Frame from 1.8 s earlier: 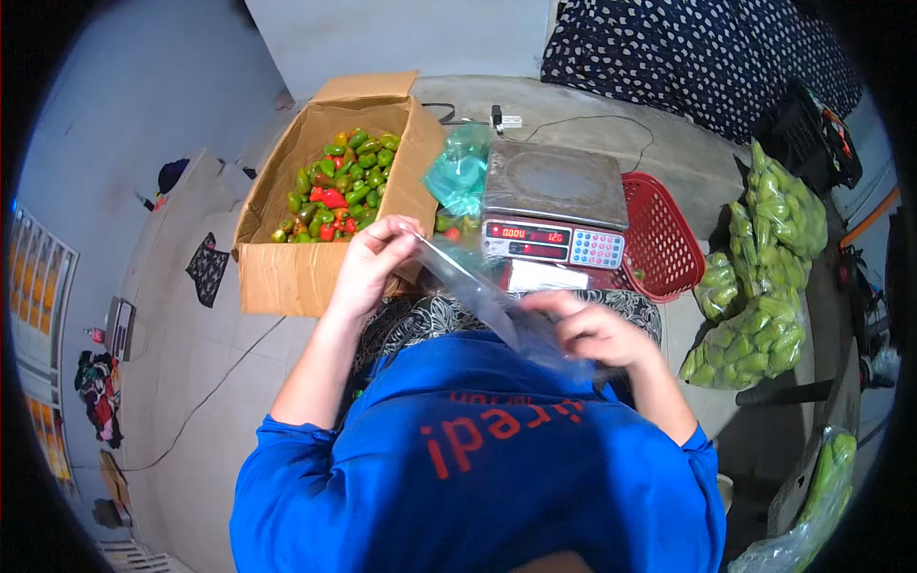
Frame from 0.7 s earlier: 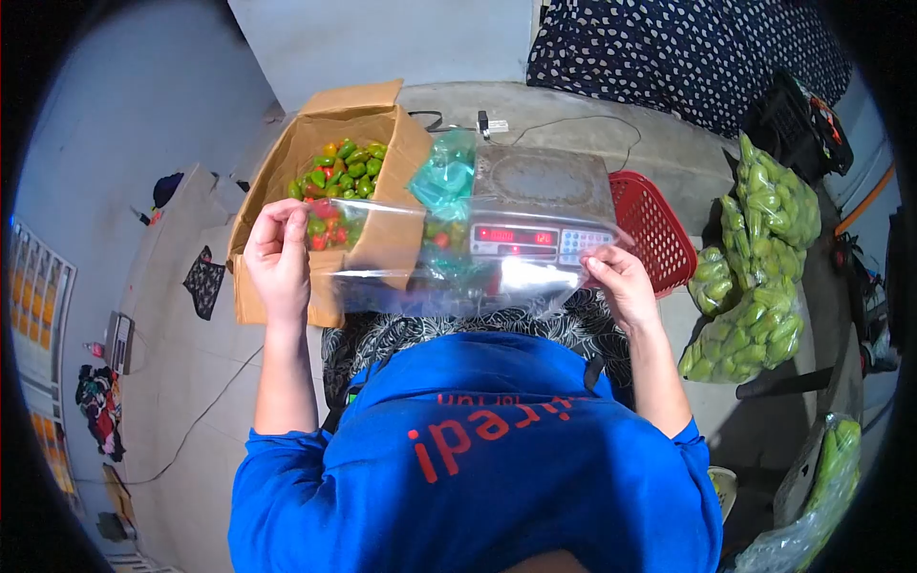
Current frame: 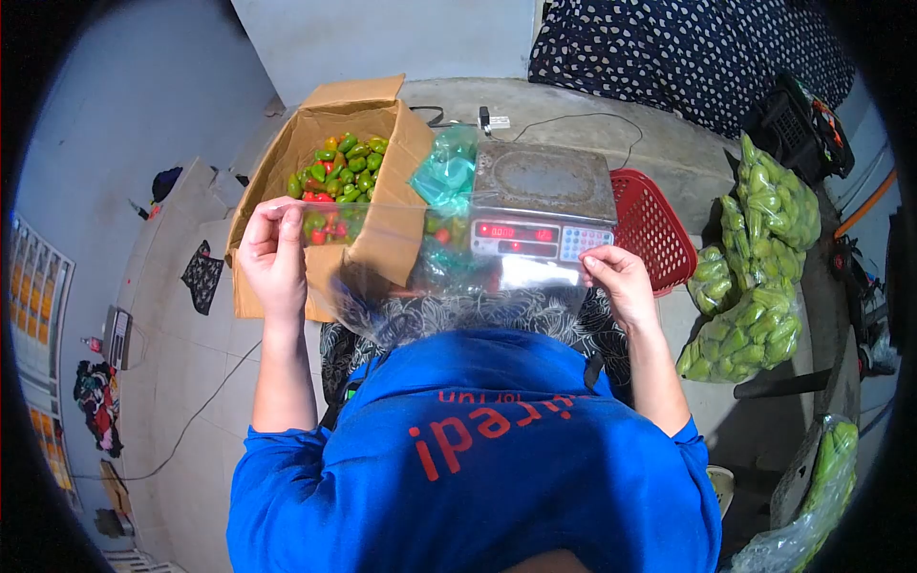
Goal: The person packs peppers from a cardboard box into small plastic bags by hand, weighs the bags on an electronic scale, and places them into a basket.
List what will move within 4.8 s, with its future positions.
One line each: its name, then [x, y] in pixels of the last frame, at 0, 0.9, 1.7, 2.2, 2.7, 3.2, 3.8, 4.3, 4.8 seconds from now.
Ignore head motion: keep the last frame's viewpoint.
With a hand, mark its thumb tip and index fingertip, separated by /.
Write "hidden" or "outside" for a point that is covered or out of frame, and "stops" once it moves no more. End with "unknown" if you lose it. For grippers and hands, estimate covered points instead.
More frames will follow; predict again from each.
clear plastic bag: [451, 266] [462, 268] [462, 259] [458, 260] [468, 245] [514, 278] [499, 288] [512, 277] [517, 293]
left hand: [292, 208]/[296, 205] [329, 210]/[330, 204] [323, 206]/[325, 202] [309, 207]/[311, 200] [361, 195]/[343, 168] [531, 307]/[513, 303] [509, 291]/[508, 256] [496, 279]/[497, 249] [483, 279]/[486, 261]
right hand: [588, 260]/[583, 261] [588, 257]/[597, 272] [601, 255]/[605, 265] [605, 249]/[606, 258] [586, 256]/[587, 260] [526, 287]/[538, 302] [513, 304]/[536, 311] [514, 308]/[522, 283] [518, 292]/[516, 299]

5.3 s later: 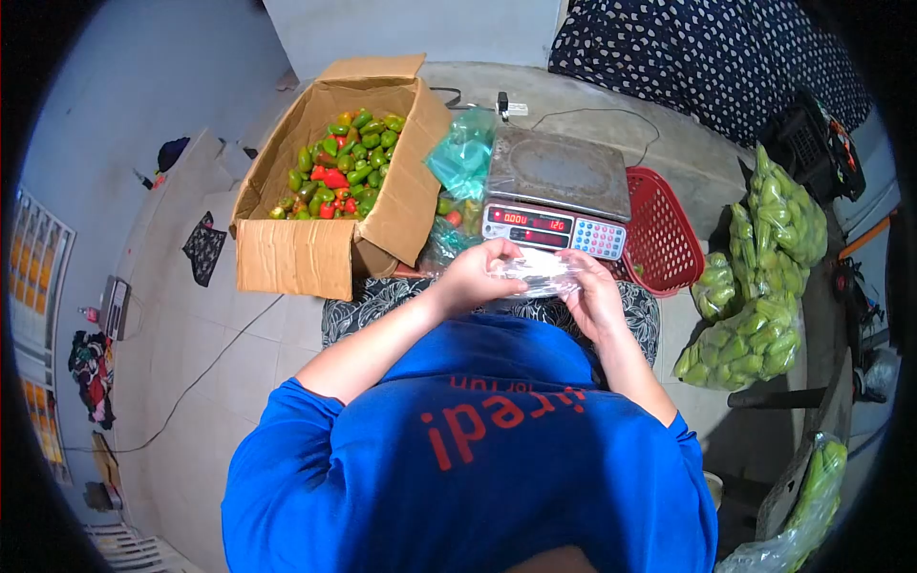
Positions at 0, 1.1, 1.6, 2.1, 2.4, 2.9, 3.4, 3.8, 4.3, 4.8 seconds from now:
clear plastic bag: [533, 275] [520, 258] [501, 241] [524, 217] [510, 217] [515, 214] [510, 215] stops
handful of green and orange peppers: hidden hidden hidden hidden hidden hidden [309, 195] [313, 194] [322, 199] [313, 174]
left hand: [522, 280]/[525, 264] [492, 237]/[491, 227] [473, 246]/[487, 225] [320, 168]/[323, 164] [310, 215]/[330, 186] [315, 218]/[327, 185] [315, 208]/[306, 181] [321, 205]/[313, 182] [321, 206]/[322, 188] [317, 177]/[308, 161]
right hand: [566, 267]/[556, 252] [549, 271]/[546, 252] [523, 270]/[510, 244] [565, 224]/[550, 213] [550, 220]/[536, 212] [553, 221]/[539, 211] [547, 223]/[537, 211] [539, 221]/[529, 211] stops

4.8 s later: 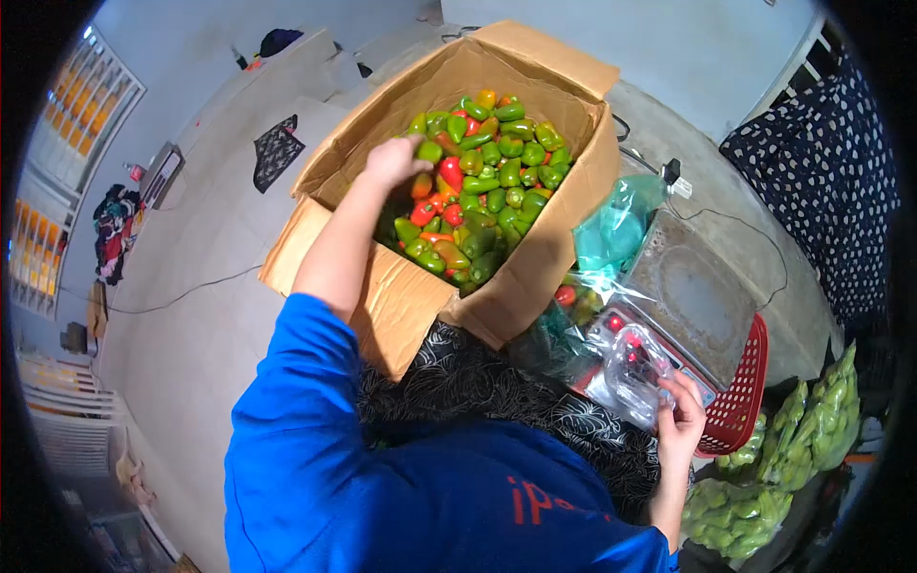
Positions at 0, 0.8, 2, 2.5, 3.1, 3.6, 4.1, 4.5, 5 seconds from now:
clear plastic bag: [636, 370] [599, 410] [637, 404] [628, 403] [620, 400] [611, 395] [642, 404] [661, 420] [745, 348]
handful of green and orange peppers: [423, 160] [581, 409] [623, 416] [616, 415] [606, 408] [590, 401] [631, 408] [634, 435] [734, 344]
bright red pepper: [451, 172] [451, 172] [451, 172] [451, 172] [451, 172] [459, 170] [612, 298] [656, 403] [738, 356]
left hand: [427, 168]/[423, 140] [605, 388]/[606, 401] [431, 226]/[435, 201] [429, 157]/[442, 155] [439, 168]/[432, 146] [460, 183]/[455, 161] [610, 337]/[634, 285] [650, 422]/[681, 376] [459, 196]/[455, 193]
right hand: [664, 406]/[663, 385] [612, 437]/[634, 390] [660, 421]/[674, 377] [652, 422]/[667, 380] [644, 425]/[658, 379] [640, 420]/[654, 374] [660, 426]/[677, 381] [686, 441]/[707, 394] [801, 342]/[810, 314]

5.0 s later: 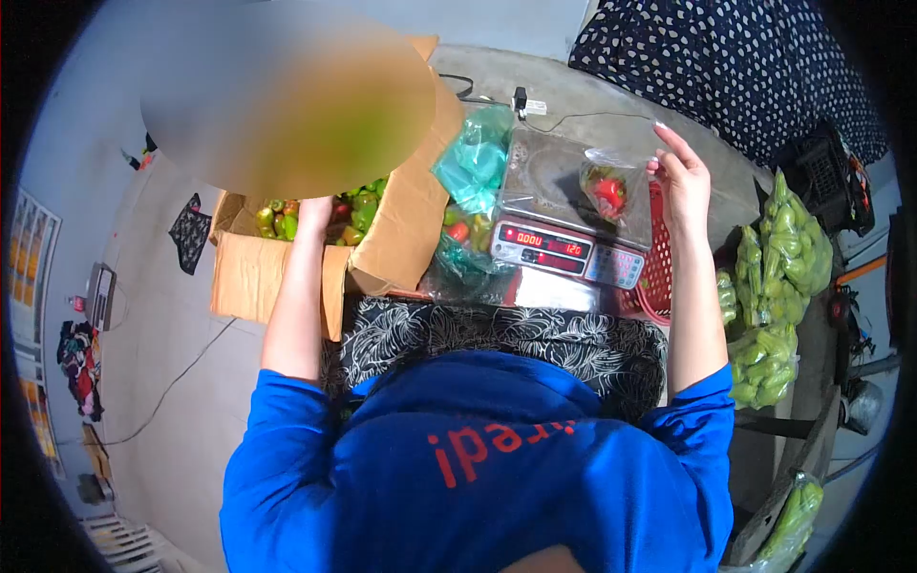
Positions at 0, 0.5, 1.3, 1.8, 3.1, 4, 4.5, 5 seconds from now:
clear plastic bag: [610, 183] [611, 194] [609, 195] [612, 198] [487, 282] [608, 190] [625, 189] [625, 189]
handful of green and orange peppers: [599, 186] [593, 182] [594, 183] [591, 201] [486, 295] [595, 207] [604, 204] [604, 204]
bright red pepper: [609, 193] [593, 199] [589, 200] [596, 209] hidden hidden [630, 221] [630, 221]
left hand: [336, 185]/[333, 186] [374, 198]/[370, 193] [375, 201]/[373, 196] [371, 176]/[378, 170] [478, 287]/[471, 283] [307, 189]/[295, 179] stops
right hand: [660, 151]/[658, 128] [646, 210]/[655, 185] [636, 227]/[646, 210] [640, 196]/[633, 168] [516, 303]/[498, 284] [669, 161]/[666, 142] [705, 168]/[724, 166] [718, 167]/[738, 158]

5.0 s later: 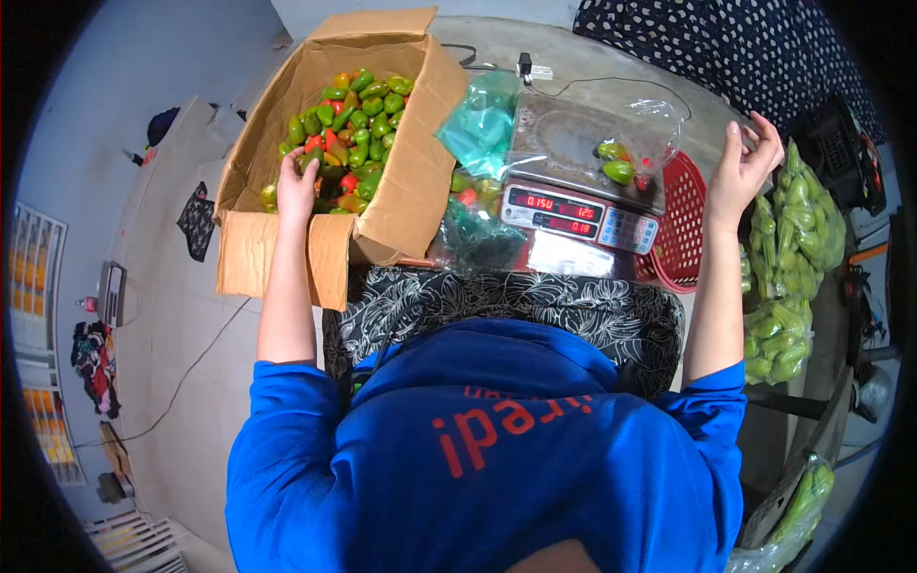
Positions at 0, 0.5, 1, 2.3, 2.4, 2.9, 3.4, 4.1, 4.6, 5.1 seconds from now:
clear plastic bag: [638, 146] [638, 146] [644, 145] [623, 153] [622, 155] [618, 153] [591, 147] [614, 154] stops
bright red pepper: [643, 179] [640, 171] [638, 163] [612, 175] [605, 178] [596, 174] [601, 176] stops
small orange-red pepper: hidden hidden hidden hidden [314, 140] [325, 92] [390, 99] [512, 128] [512, 128] [518, 144]
left hand: [315, 160]/[300, 148] [315, 159]/[302, 148] [316, 161]/[304, 150] [306, 145]/[305, 138] [307, 142]/[301, 130] [302, 70]/[318, 69] [469, 185]/[472, 124] [364, 131]/[364, 124] [368, 134]/[370, 132] [373, 137]/[375, 137]
right hand: [732, 122]/[752, 114] [626, 159]/[647, 133] [713, 92]/[695, 96] [703, 125]/[697, 113] [697, 131]/[691, 118] [678, 146]/[690, 123] [559, 159]/[548, 166] [499, 293]/[504, 286] [500, 274]/[500, 266] [519, 173]/[516, 143]

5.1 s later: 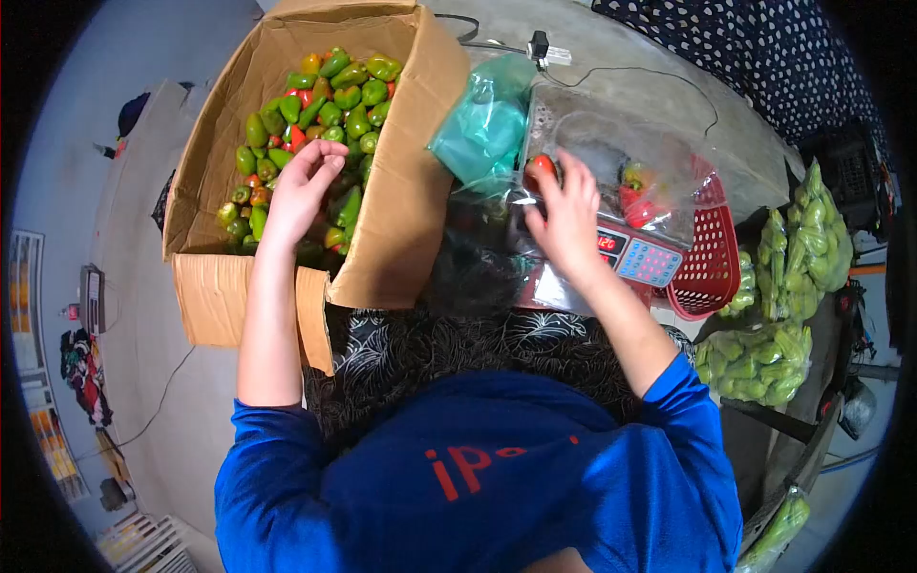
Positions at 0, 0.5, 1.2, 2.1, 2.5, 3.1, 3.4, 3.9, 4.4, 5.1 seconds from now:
small orange-red pepper: [540, 169] [540, 177] [531, 193] [556, 176] [589, 181] [601, 216] [601, 216] [539, 197] [548, 151] [609, 184]
left hand: [340, 161]/[344, 157] [343, 162]/[346, 159] [322, 161]/[321, 150] [560, 192]/[552, 160] [577, 186]/[583, 141] [532, 131]/[501, 96] [501, 141]/[489, 121] [519, 201]/[524, 163] [539, 171]/[528, 131] [604, 172]/[585, 123]
right hand: [538, 208]/[538, 169] [471, 302]/[480, 256] [529, 210]/[524, 188] [547, 393]/[541, 378] [546, 372]/[538, 363] stops

